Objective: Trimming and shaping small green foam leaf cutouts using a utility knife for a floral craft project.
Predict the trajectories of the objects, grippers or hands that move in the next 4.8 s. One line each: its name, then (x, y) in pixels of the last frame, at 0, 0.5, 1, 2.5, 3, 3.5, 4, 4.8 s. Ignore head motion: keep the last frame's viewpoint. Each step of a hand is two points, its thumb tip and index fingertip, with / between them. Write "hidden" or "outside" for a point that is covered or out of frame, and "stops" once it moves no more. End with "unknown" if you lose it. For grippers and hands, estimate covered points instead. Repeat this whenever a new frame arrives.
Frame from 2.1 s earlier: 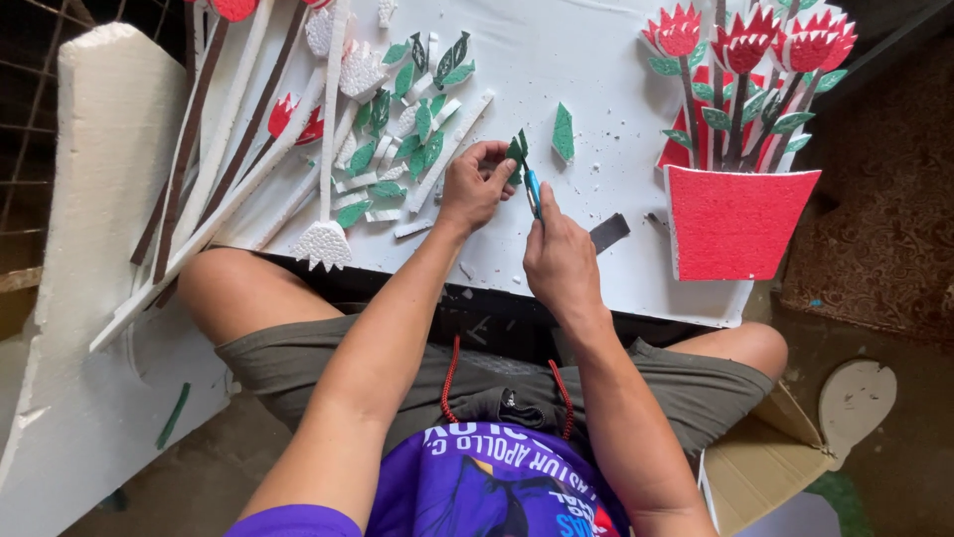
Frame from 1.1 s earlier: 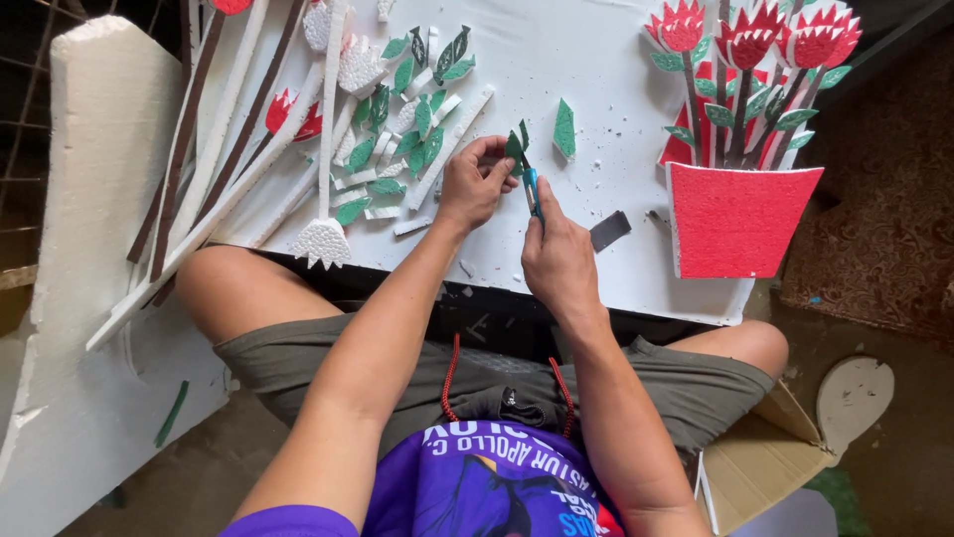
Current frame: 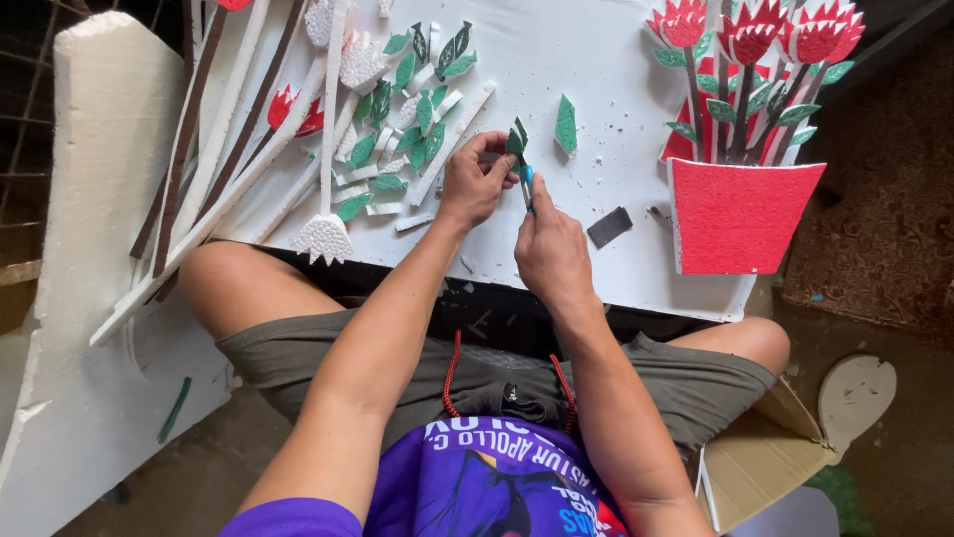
blue utility knife: (528, 185) (548, 201) (534, 204) (534, 210) (573, 190) (567, 141) (579, 226) (570, 163)
green foam leaf cutout: (514, 145) (512, 138) (509, 139) (517, 143) (519, 147) (527, 159) (519, 149) (516, 156)
left hand: (512, 156)/(513, 141) (511, 151)/(508, 133) (511, 156)/(506, 135) (516, 158)/(514, 137) (517, 164)/(523, 147) (528, 171)/(531, 160) (519, 164)/(521, 139) (524, 171)/(524, 149)
right hand: (531, 218)/(534, 177) (554, 219)/(558, 189) (541, 220)/(543, 191) (543, 220)/(540, 194) (550, 207)/(557, 203) (537, 162)/(559, 153) (564, 240)/(575, 241) (564, 185)/(559, 168)

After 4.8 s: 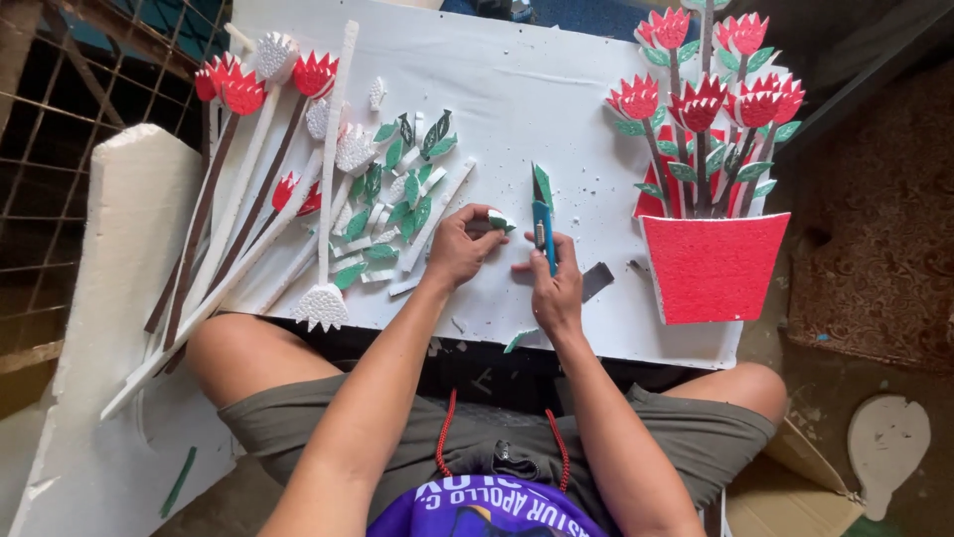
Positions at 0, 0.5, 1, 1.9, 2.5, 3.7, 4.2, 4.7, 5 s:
blue utility knife: (543, 230) (544, 249) (533, 254) (525, 262) (516, 259) (539, 237) (533, 237) (543, 236) (540, 239)
left hand: (504, 237)/(503, 217) (502, 229)/(500, 213) (500, 226)/(499, 207) (507, 232)/(498, 212) (503, 226)/(502, 218) (500, 229)/(496, 205) (499, 230)/(490, 197) (501, 233)/(503, 209) (498, 234)/(496, 215)
right hand: (538, 250)/(534, 234) (545, 272)/(551, 237) (537, 282)/(541, 243) (526, 293)/(533, 251) (523, 291)/(525, 250) (528, 255)/(535, 234) (525, 256)/(531, 232) (539, 254)/(540, 233) (539, 257)/(543, 232)

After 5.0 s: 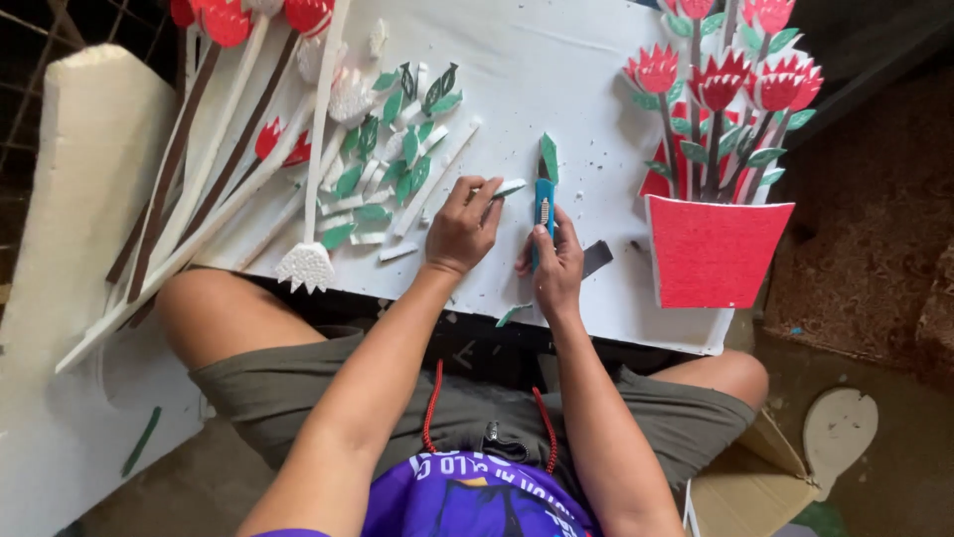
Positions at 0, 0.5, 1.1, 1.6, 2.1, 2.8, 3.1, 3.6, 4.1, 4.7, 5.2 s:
blue utility knife: (544, 209) (539, 231) (530, 236) (527, 226) (529, 228) (525, 222) (523, 225) (522, 232) (514, 231) stops
green foam leaf cutout: (505, 189) (506, 187) (501, 185) (500, 185) (501, 184) (501, 183) (503, 185) (503, 183) (496, 179) stops
right hand: (542, 228)/(547, 202) (538, 251)/(549, 217) (532, 252)/(538, 221) (532, 241)/(533, 210) (533, 242)/(535, 212) (528, 237)/(530, 206) (526, 241)/(527, 208) (528, 237)/(528, 210) (521, 234)/(520, 212) stops

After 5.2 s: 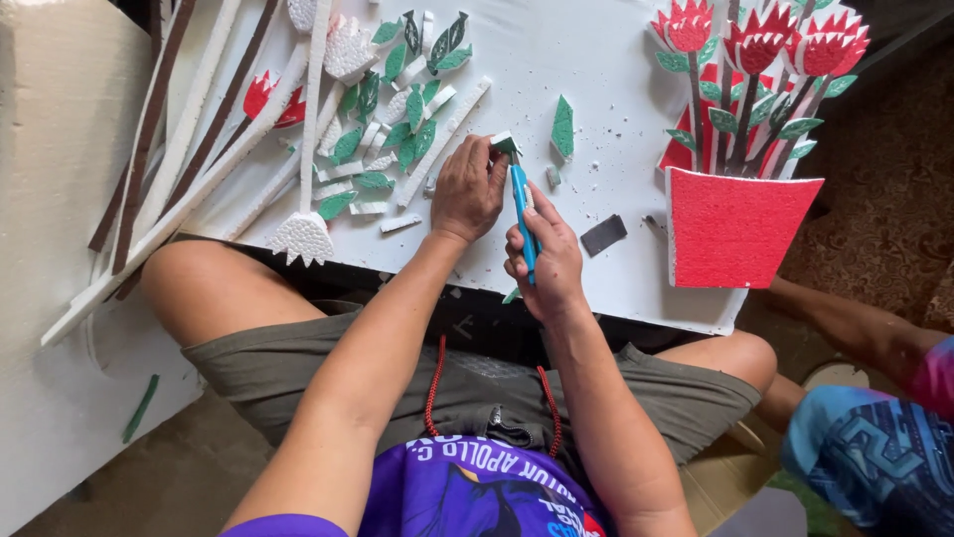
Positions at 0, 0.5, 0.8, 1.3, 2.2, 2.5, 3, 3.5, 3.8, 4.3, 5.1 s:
blue utility knife: (522, 207) (521, 204) (522, 227) (522, 219) (520, 220) (519, 214) (520, 213) (523, 214) (526, 217) (551, 247) (529, 223)
green foam leaf cutout: (504, 145) (505, 136) (503, 164) (503, 153) (506, 153) (507, 152) (511, 156) (510, 155) (514, 159) (510, 166) (513, 168)
left hand: (504, 154)/(497, 154) (506, 147)/(496, 151) (506, 176)/(494, 182) (504, 162)/(494, 167) (504, 164)/(497, 169) (505, 163)/(500, 167) (508, 169)/(499, 170) (504, 165)/(500, 170) (504, 160)/(503, 155) (497, 158)/(496, 160) (505, 160)/(501, 167)
right hand: (528, 210)/(527, 179) (528, 211)/(532, 180) (527, 232)/(531, 203) (527, 222)/(528, 190) (527, 228)/(528, 196) (528, 221)/(529, 189) (528, 221)/(530, 190) (529, 221)/(533, 189) (533, 224)/(533, 192) (548, 275)/(563, 232) (529, 259)/(534, 210)

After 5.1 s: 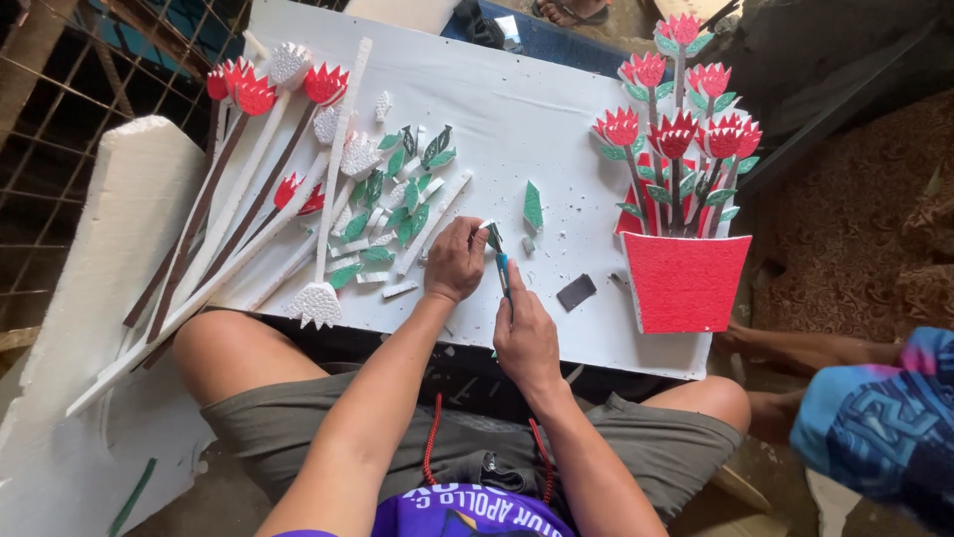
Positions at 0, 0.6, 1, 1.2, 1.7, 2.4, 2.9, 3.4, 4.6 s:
blue utility knife: (504, 273) (506, 272) (505, 272) (506, 268) (503, 246) (501, 247) (501, 247) (512, 266) (504, 276)
right hand: (506, 304)/(508, 263) (508, 303)/(511, 260) (510, 301)/(512, 261) (513, 299)/(513, 258) (514, 280)/(513, 241) (506, 283)/(510, 244) (506, 280)/(509, 244) (520, 297)/(523, 258) (508, 276)/(505, 259)

